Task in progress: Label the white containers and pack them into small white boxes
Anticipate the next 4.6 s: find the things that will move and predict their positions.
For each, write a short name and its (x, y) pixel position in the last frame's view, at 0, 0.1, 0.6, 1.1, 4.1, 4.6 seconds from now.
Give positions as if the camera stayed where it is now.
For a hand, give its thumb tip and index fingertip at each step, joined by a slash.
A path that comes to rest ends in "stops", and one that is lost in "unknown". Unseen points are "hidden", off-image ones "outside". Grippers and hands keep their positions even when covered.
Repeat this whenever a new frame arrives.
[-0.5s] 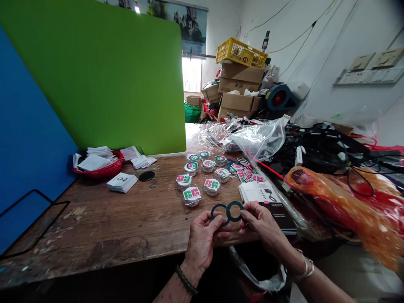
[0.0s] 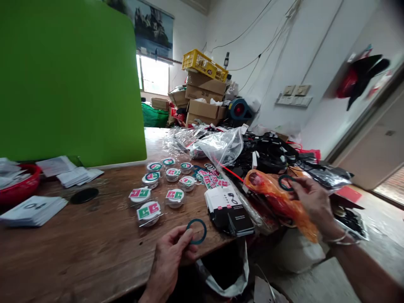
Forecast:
teal ring: (196, 231) (200, 230) (191, 243) (144, 198) (139, 197) (139, 197)
teal ring: (287, 183) (290, 179) hidden hidden (175, 198) (175, 198)
left hand: (197, 229)/(194, 230) (198, 227)/(198, 229) (187, 237)/(183, 247) (114, 224)/(122, 223) unknown
right hand: (289, 179)/(292, 179) (292, 177)/(294, 177) (201, 230)/(197, 226) (147, 190)/(150, 192) (201, 169)/(198, 169) (196, 167)/(197, 166)

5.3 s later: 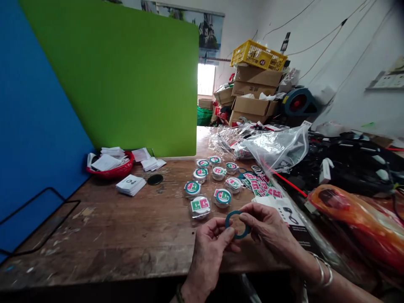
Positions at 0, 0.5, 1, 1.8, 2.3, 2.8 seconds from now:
teal ring: (237, 225) (224, 243) (213, 238) (195, 232) (202, 204) (202, 204)
teal ring: (239, 224) (248, 229) (235, 182) (198, 208) hidden hidden
left hand: (238, 226)/(235, 222) (225, 243)/(218, 245) (209, 233)/(206, 235) (192, 230)/(191, 230) (197, 220)/(181, 197) (202, 218)/(181, 192)
right hand: (240, 214)/(238, 217) (251, 217)/(253, 221) (238, 179)/(238, 180) (204, 203)/(202, 203) (249, 183)/(247, 178) (276, 251)/(271, 217)

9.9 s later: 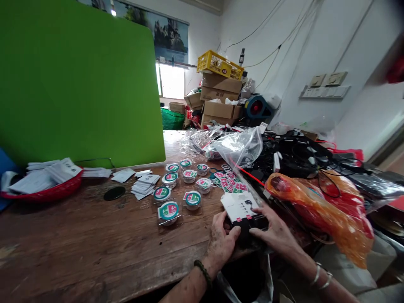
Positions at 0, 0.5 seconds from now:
left hand: (239, 229)/(233, 210) outside

